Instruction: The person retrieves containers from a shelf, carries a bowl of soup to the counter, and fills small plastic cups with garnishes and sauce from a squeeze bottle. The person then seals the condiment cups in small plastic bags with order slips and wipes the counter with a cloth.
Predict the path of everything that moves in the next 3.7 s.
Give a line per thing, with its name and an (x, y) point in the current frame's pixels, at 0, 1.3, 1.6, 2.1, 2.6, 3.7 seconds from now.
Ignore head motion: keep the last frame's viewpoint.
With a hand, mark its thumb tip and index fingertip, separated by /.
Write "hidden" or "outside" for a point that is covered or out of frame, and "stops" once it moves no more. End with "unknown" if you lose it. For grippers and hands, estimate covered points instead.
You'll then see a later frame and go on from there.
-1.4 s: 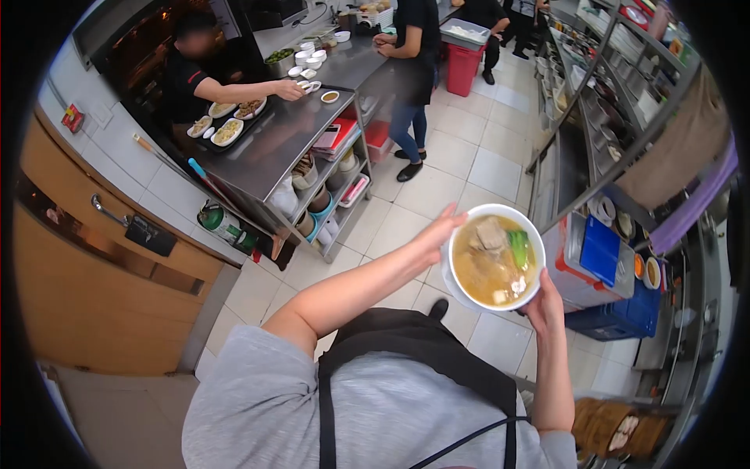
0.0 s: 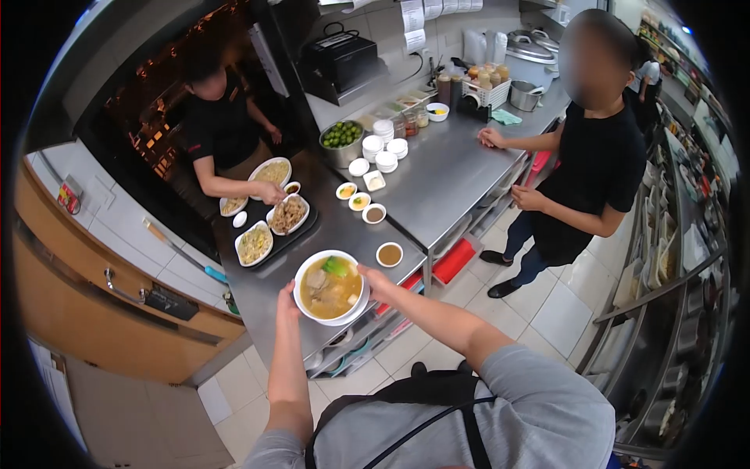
left hand: (294, 279)/(299, 276) (618, 172)/(618, 158) (640, 147)/(640, 127) (597, 121)/(593, 108) (572, 138)/(561, 135) (550, 66)/(542, 63)
right hand: (357, 263)/(350, 270) (662, 188)/(655, 184) (622, 111)/(614, 107) (581, 72)/(564, 66) (582, 112)/(574, 85) (472, 120)/(464, 114)

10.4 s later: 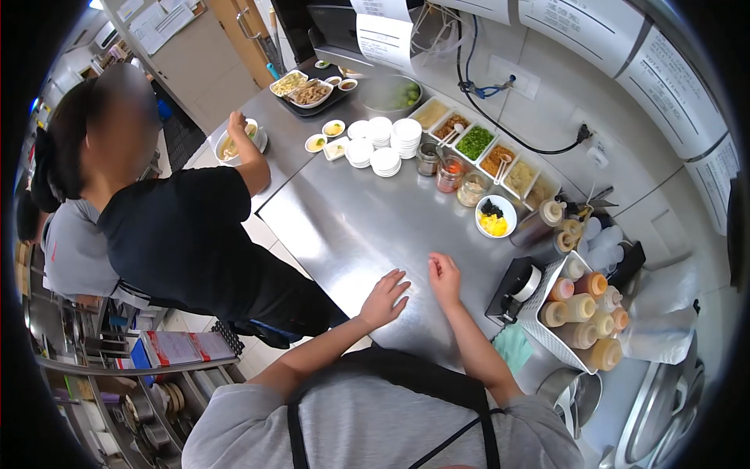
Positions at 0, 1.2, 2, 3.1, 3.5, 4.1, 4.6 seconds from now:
right hand: (433, 261)/(433, 256) (438, 119)/(444, 111) (439, 308)/(440, 305) (452, 325)/(456, 318) (567, 394)/(570, 391) (500, 362)/(511, 351) (500, 362)/(512, 353)

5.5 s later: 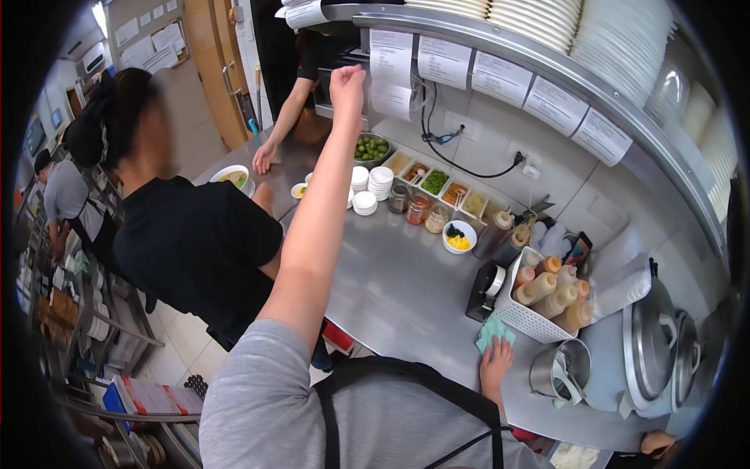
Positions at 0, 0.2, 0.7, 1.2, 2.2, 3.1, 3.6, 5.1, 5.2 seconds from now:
green cleaning cloth: (493, 334) (493, 334) (493, 334) (493, 334) (493, 334) (520, 352) (485, 352) stops
left hand: (363, 71)/(359, 68) (367, 59)/(364, 55) (364, 49)/(368, 51) (359, 55)/(369, 57) (354, 77)/(352, 72) (509, 266)/(510, 266) (514, 301)/(514, 301) (517, 282)/(517, 281) (531, 264)/(531, 259)
right hand: (488, 350)/(496, 338) (488, 350)/(496, 338) (488, 349)/(496, 338) (488, 350)/(496, 338) (485, 345)/(496, 333) (503, 351)/(519, 341) (485, 357)/(488, 346) (566, 223)/(569, 213) (564, 221)/(564, 211)

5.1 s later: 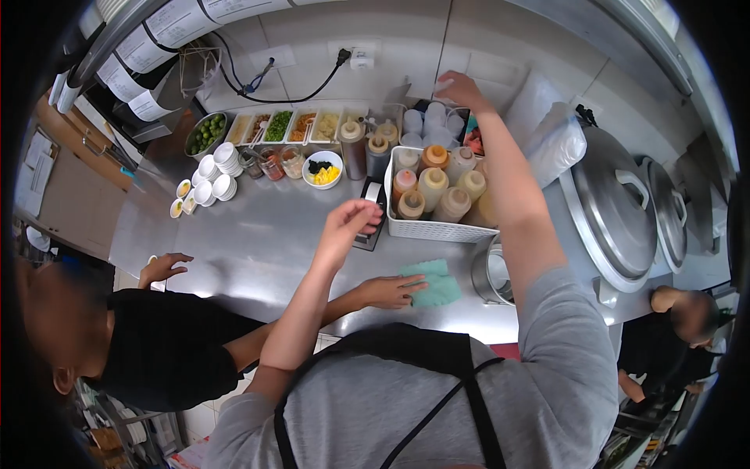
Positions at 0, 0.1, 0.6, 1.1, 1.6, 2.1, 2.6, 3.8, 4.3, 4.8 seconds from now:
clear plastic cup with hinged lid: (438, 90) (419, 91) (357, 191) (333, 192) (331, 192) (335, 191) (349, 176) (345, 195) (343, 186) (332, 179)
stack of clear plastic cups: hidden hidden (413, 119) (412, 119) (411, 112) (395, 112) (362, 175) (360, 194) (357, 185) (352, 175)
left hand: (369, 207)/(375, 204) (374, 179)/(380, 169) (349, 177)/(351, 168) (327, 188)/(329, 171) (327, 189)/(332, 178) (322, 166)/(332, 169) (335, 148)/(360, 153) (345, 193)/(352, 176) (343, 185)/(351, 172) (351, 191)/(341, 161)
right hand: (433, 100)/(436, 86) (416, 101)/(418, 88) (407, 111)/(411, 102) (414, 119)/(417, 104) (415, 118)/(415, 102) (409, 114)/(405, 100) (364, 186)/(361, 158) (362, 212)/(349, 175) (362, 203)/(349, 167) (365, 189)/(352, 160)

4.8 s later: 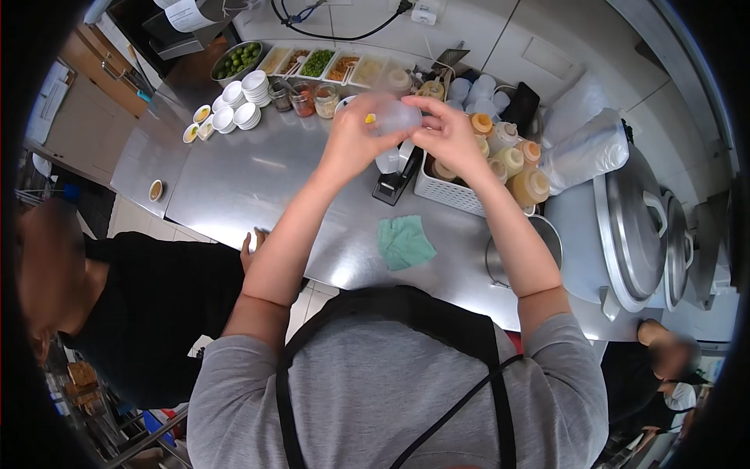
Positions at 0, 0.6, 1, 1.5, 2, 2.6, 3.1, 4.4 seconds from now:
clear plastic cup with hinged lid: (383, 117) (382, 118) (382, 125) (389, 135) (359, 125) (360, 112) (322, 129) (317, 166)
stack of clear plastic cups: (405, 117) (408, 119) (409, 127) (419, 140) (459, 122) (417, 96) (460, 89) (432, 64)
clear plastic cup with hinged lid: hidden hidden hidden hidden (374, 126) (365, 111) (326, 127) (256, 82)
left hand: (401, 134)/(396, 100) (395, 138)/(390, 101) (388, 140)/(393, 103) (393, 150)/(406, 113) (361, 137)/(368, 111) (362, 117)/(365, 101) (323, 123)/(323, 109) (262, 86)/(251, 75)
right hand: (415, 136)/(406, 104) (408, 133)/(406, 103) (410, 160)/(405, 103) (418, 175)/(412, 116) (446, 150)/(438, 109) (424, 100)/(428, 85) (453, 78)/(468, 69) (295, 51)/(299, 50)

